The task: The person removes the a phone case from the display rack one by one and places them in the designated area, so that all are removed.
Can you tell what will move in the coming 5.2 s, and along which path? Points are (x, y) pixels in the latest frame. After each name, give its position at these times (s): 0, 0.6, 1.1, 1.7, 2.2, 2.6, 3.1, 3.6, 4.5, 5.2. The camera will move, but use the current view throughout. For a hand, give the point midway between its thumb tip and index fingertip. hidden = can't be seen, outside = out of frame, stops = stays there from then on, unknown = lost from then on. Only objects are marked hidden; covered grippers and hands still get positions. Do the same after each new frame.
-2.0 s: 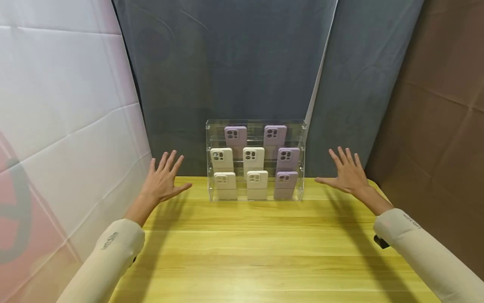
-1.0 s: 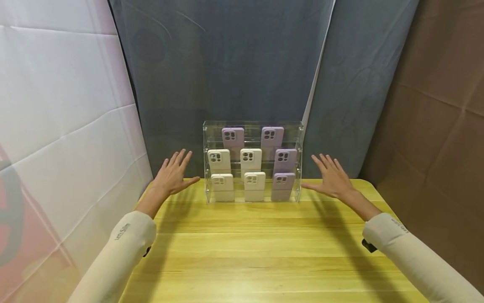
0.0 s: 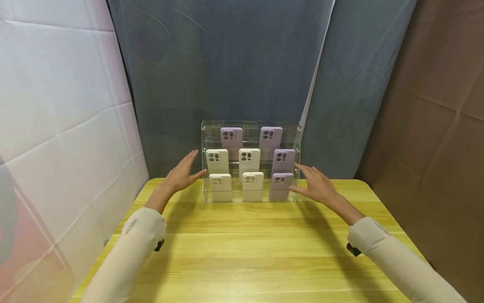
purple phone case: (281, 187) (281, 187) (280, 187) (280, 186) (280, 180) (281, 176) (272, 180) (254, 187) (221, 206) (204, 214)
right hand: (282, 176) (278, 176) (278, 176) (278, 175) (278, 169) (280, 164) (271, 164) (253, 170) (220, 186) (204, 194)

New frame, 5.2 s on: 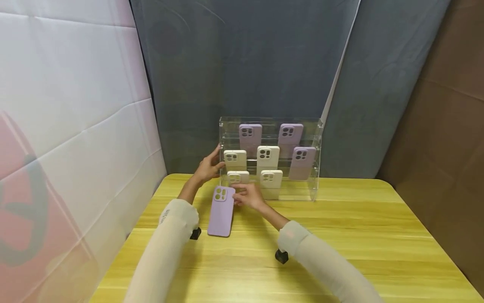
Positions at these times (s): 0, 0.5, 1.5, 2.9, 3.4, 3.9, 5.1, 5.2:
purple phone case: (222, 211) (213, 222) (209, 228) stops
right hand: (221, 191) (214, 199) (210, 208) (228, 204) (247, 198) (274, 188) (266, 173) (266, 171)

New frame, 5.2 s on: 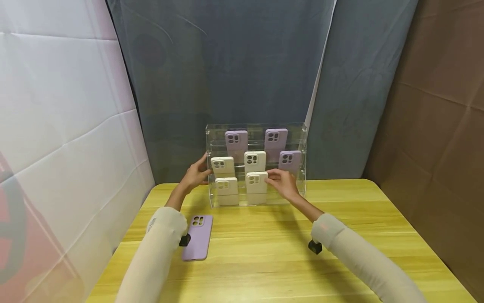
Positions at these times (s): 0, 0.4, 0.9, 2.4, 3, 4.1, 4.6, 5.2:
cream white phone case: (256, 187) (253, 181) (250, 179) (226, 221) (223, 228) (220, 234) stops
right hand: (254, 176) (252, 170) (248, 167) (225, 199) (223, 207) (220, 214) (223, 211) (231, 195)

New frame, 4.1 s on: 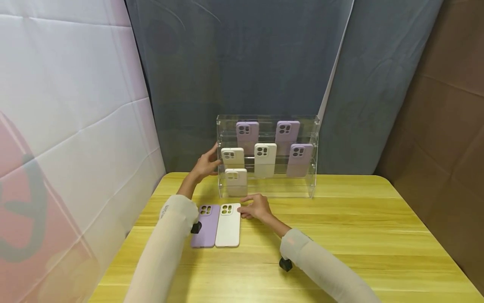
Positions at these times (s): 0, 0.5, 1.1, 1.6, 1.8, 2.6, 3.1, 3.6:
cream white phone case: (237, 183) (237, 183) (237, 183) (237, 183) (237, 183) (239, 179) (244, 172) (247, 172)
right hand: (229, 205) (232, 202) (240, 187) (239, 175) (237, 173) (236, 169) (243, 162) (247, 160)

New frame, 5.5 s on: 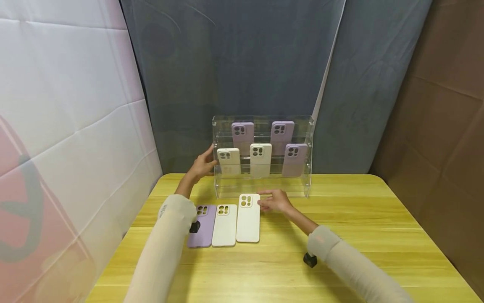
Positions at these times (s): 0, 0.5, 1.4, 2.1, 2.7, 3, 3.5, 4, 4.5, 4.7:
right hand: (247, 197) (246, 201) (245, 204) (247, 205) (261, 196) (270, 192) (285, 182) (296, 166) (298, 154) (297, 151)

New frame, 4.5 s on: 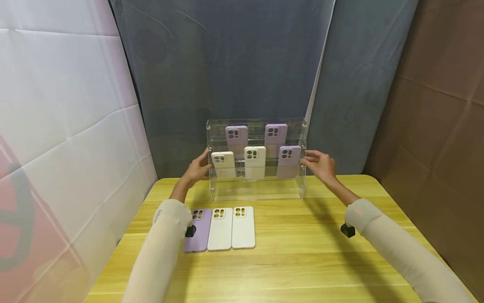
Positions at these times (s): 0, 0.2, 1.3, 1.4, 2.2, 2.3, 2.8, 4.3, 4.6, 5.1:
purple phone case: (289, 162) (289, 162) (286, 157) (285, 156) (283, 157) (281, 163) (275, 183) (266, 217) (266, 220) (266, 224)
right hand: (292, 156) (291, 153) (285, 148) (285, 147) (283, 144) (281, 147) (273, 164) (263, 196) (263, 200) (262, 204)

